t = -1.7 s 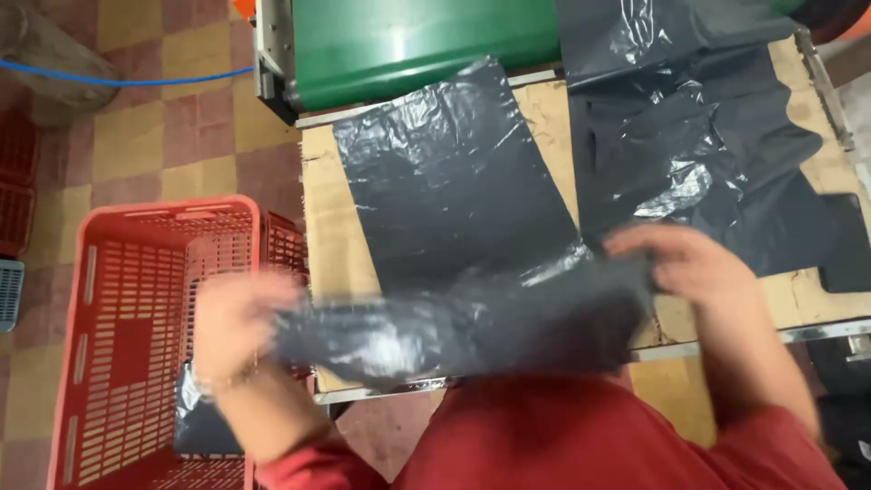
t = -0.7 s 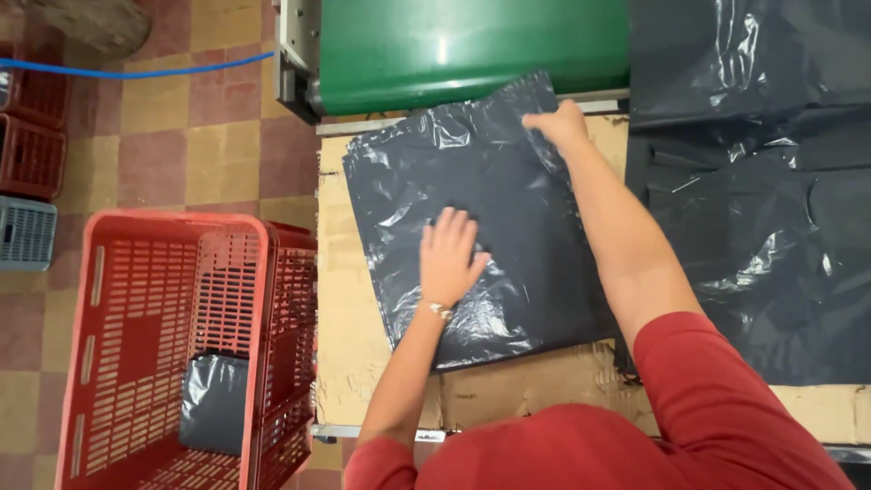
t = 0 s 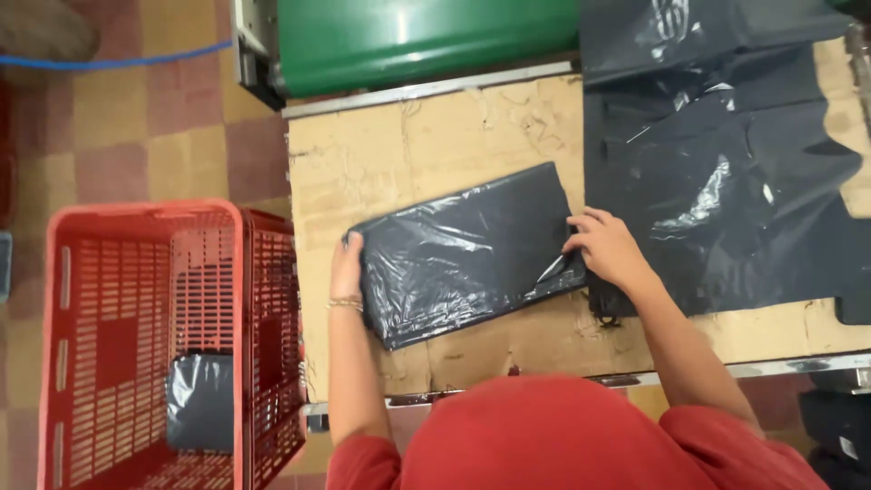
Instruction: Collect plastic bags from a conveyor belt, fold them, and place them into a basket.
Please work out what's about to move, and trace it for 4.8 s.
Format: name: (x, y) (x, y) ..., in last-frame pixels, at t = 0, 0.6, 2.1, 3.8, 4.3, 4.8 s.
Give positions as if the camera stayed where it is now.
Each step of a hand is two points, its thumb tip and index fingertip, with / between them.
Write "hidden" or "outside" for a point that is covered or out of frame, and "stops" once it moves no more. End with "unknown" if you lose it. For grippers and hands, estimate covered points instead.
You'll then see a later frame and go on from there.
black plastic bag bundle: (468, 255) (464, 260) (466, 313) stops
black plastic bag bundle: (708, 166) (708, 166) (689, 173) (687, 203) (645, 174) (661, 164)
left hand: (357, 230)/(349, 228) (427, 323)/(397, 278) (659, 319)/(664, 265) (557, 173)/(588, 147) (581, 278)/(567, 275) (664, 234)/(637, 210)
right hand: (574, 237)/(566, 241) (510, 235)/(525, 197) (820, 149)/(821, 144) outside (757, 91)/(765, 87) (748, 92)/(784, 79)

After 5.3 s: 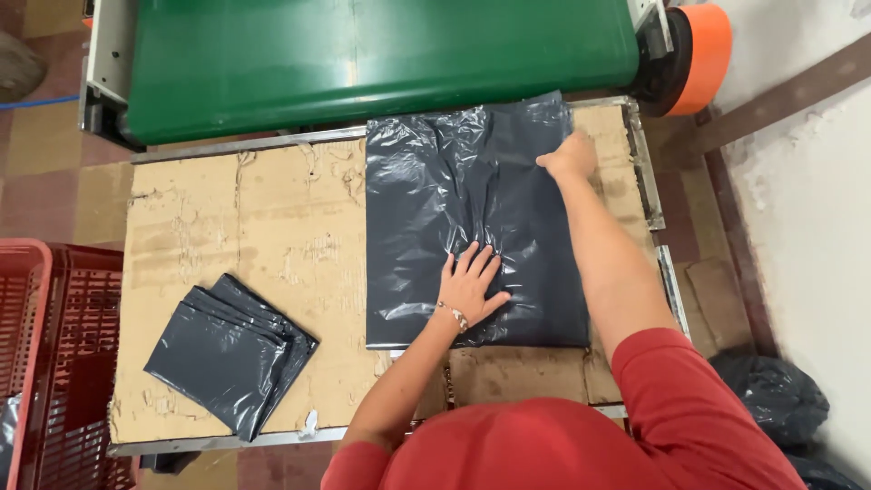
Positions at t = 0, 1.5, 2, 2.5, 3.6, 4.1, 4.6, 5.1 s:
black plastic bag bundle: (475, 225) (466, 287) (466, 264) (470, 257) (513, 314) (412, 343) (317, 393) (255, 334)
left hand: (510, 294)/(499, 258) (468, 247)/(460, 212) (456, 267)/(437, 229) (427, 343)/(422, 341) (461, 326)/(459, 313) (170, 340)/(149, 340) (181, 337)/(179, 334) (156, 324)/(185, 321)
right hand: (539, 162)/(571, 144) (530, 240)/(535, 233) (468, 246)/(468, 220) (472, 329)/(455, 298) (536, 323)/(549, 306) (440, 338)/(446, 336) (333, 408)/(353, 382) (282, 360)/(308, 342)

